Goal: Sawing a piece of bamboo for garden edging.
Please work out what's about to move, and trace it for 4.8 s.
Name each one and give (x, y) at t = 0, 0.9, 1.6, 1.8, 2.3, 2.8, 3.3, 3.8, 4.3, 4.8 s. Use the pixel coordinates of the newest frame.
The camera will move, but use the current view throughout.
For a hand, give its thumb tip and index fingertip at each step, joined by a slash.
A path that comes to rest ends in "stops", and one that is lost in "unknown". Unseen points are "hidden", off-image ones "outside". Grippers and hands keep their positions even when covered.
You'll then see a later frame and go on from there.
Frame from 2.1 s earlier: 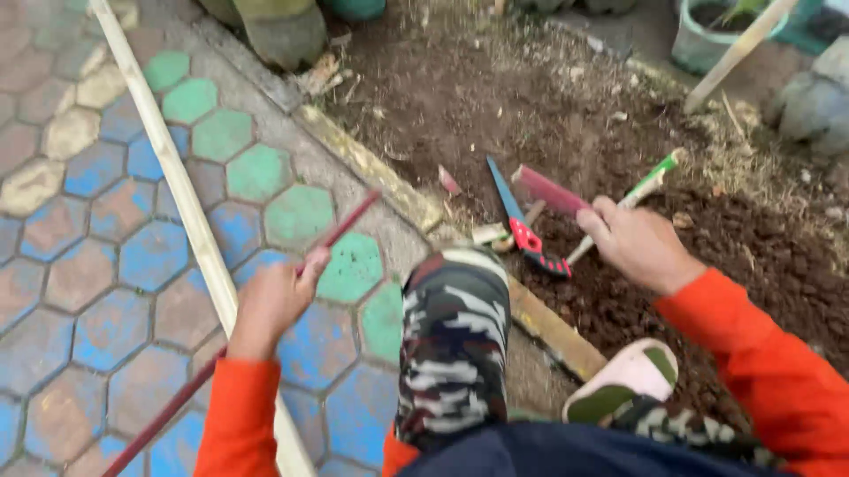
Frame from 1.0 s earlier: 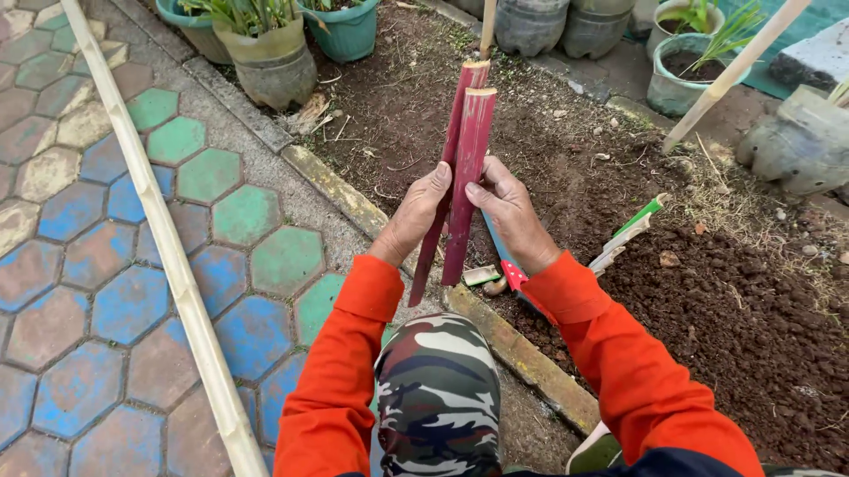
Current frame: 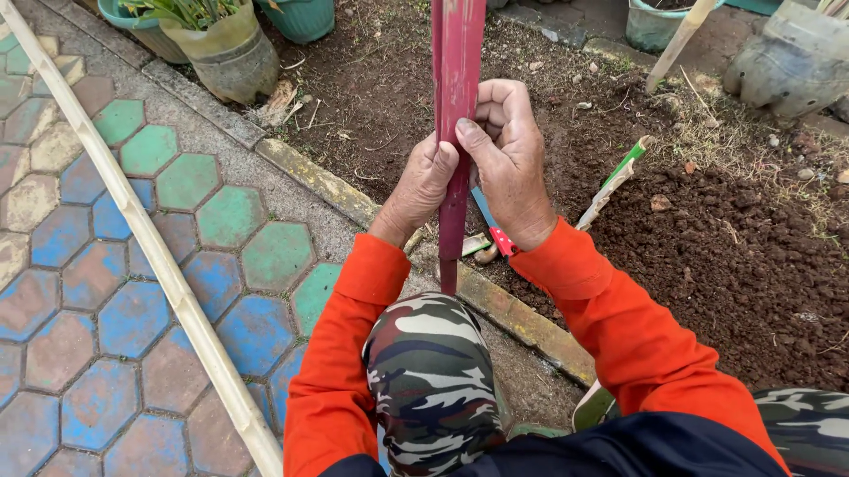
long red bamboo slat: (442, 133) (450, 144) (349, 154) (351, 169) (374, 203) (416, 257) (422, 246) (415, 240) (406, 251) (411, 244)
shorter pointed red bamboo slat: (458, 119) (441, 107) (318, 131) (327, 151) (362, 177) (430, 224) (445, 218) (482, 175) stops
hand saw with red and black handle: (497, 233) (497, 233) (497, 233) (497, 233) (497, 233) (497, 233) (497, 233) (496, 223) (496, 230) (494, 289)
left hand: (450, 151)/(477, 139) (446, 100)/(482, 95) (296, 114)/(335, 96) (299, 130)/(333, 115) (343, 154)/(367, 156) (421, 204)/(428, 214) (409, 266)/(414, 271) (392, 266)/(393, 273) (391, 275)/(387, 286) (392, 270)/(387, 280)
right hand: (462, 122)/(468, 102) (496, 144)/(506, 93) (458, 255)/(452, 214) (444, 250)/(442, 216) (410, 266)/(407, 264) (415, 285)/(413, 285) (416, 269)/(414, 272) (500, 265)/(503, 236) (525, 277)/(525, 246) (542, 322)/(537, 306)

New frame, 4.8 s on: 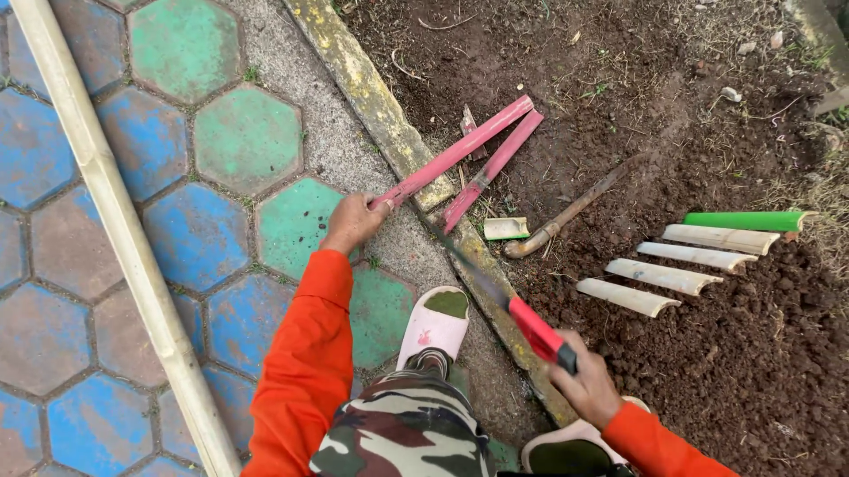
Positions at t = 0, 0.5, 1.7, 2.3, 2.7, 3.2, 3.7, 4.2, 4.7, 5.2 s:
long red bamboo slat: (427, 174) (425, 177) (442, 156) (369, 169) (381, 175) (389, 184) (390, 185) (385, 191) (387, 185) (387, 178)
hand saw with red and black handle: (515, 307) (539, 314) (457, 226) (525, 213) (496, 226) (471, 203) (471, 214) (474, 229) (479, 234) (469, 217)
left hand: (390, 203)/(379, 208) (390, 203)/(382, 201) (406, 187)/(392, 191) (448, 191)/(457, 194) (397, 193)/(398, 156) (391, 196)/(377, 188) (403, 185)/(374, 192) (415, 180)/(380, 196) (418, 180)/(381, 199) (417, 175)/(381, 191)
right hand: (549, 363)/(550, 337) (571, 371)/(579, 344) (473, 282)/(487, 261) (520, 278)/(532, 267) (499, 286)/(507, 277) (480, 263)/(485, 250) (484, 268)/(491, 256) (489, 275)/(494, 270) (493, 274)/(499, 271) (485, 268)/(494, 258)

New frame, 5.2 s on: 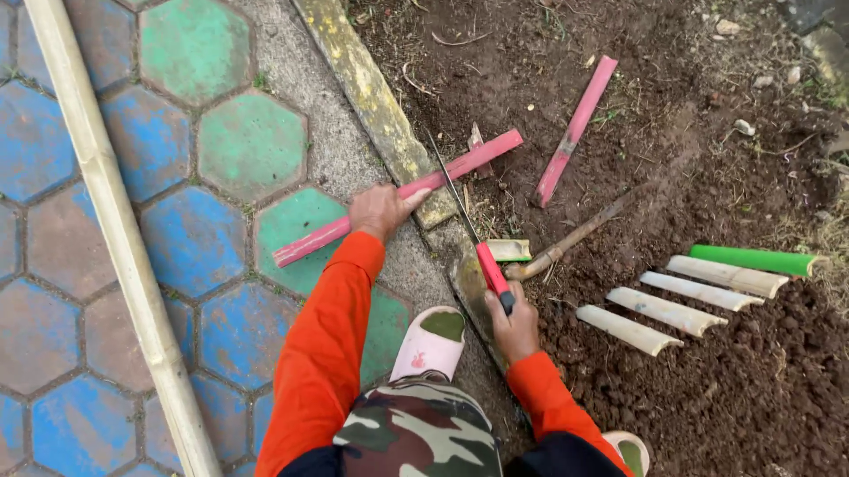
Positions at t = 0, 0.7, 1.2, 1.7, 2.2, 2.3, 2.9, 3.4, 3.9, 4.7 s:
long red bamboo slat: (398, 197) (394, 207) (395, 200) (395, 212) (395, 205) (393, 207) (394, 215) (393, 210) stops
hand saw with red and black handle: (479, 244) (482, 256) (473, 224) (464, 214) (474, 236) (482, 262) (461, 218) (473, 237) (478, 247) (480, 248)
right hand: (491, 296)/(500, 287) (494, 298)/(502, 290) (486, 280)/(499, 271) (481, 269)/(490, 270) (485, 287)/(494, 287) (491, 302)/(499, 301) (480, 271)/(490, 269) (485, 286)/(493, 283) (488, 294)/(500, 280) (490, 295)/(505, 280)

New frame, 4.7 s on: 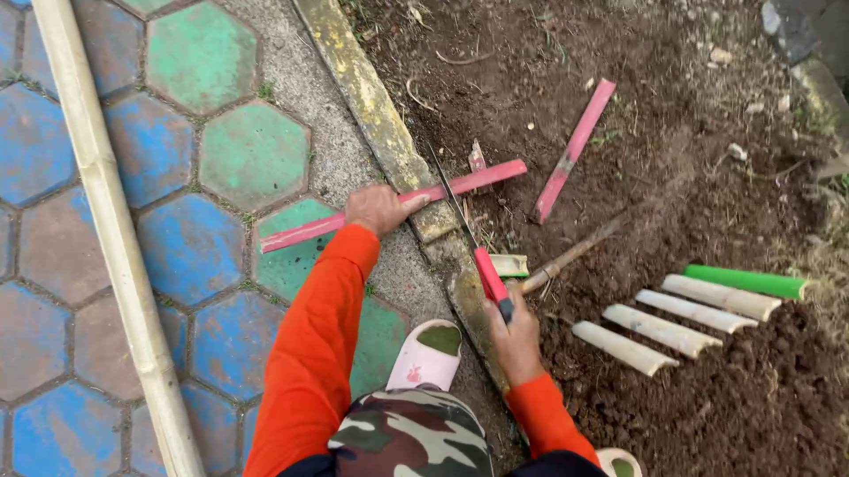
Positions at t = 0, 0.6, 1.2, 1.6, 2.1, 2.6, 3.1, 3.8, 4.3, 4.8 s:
hand saw with red and black handle: (479, 249) (462, 201) (474, 242) (475, 242) (458, 210) (461, 198) (474, 245) (464, 212) (472, 236) (476, 240)
right hand: (488, 296)/(503, 282) (475, 258)/(483, 263) (486, 291)/(495, 279) (485, 286)/(490, 285) (473, 264)/(483, 262) (473, 260)/(483, 262) (484, 291)/(490, 288) (475, 271)/(485, 271) (482, 281)/(488, 279) (486, 287)/(492, 282)

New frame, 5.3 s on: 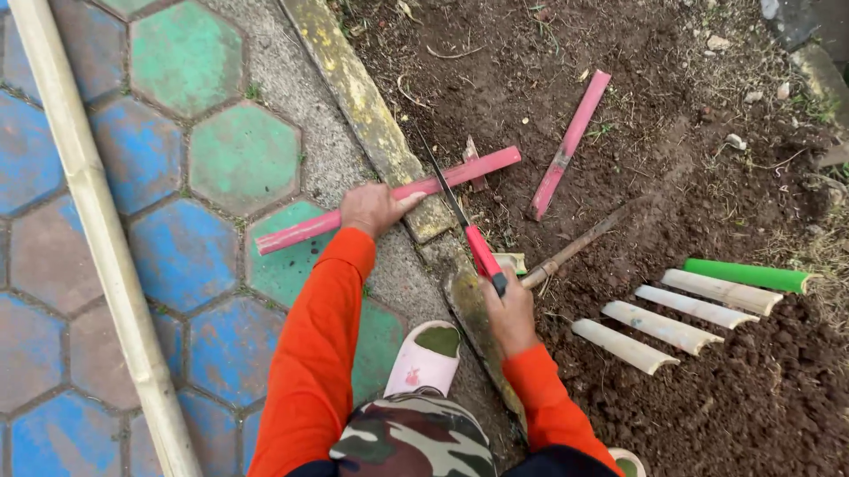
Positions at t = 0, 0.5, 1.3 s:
hand saw with red and black handle: (470, 227) (453, 194) (460, 206)
right hand: (481, 275)/(489, 274) (472, 248)/(480, 247) (480, 259)/(486, 259)

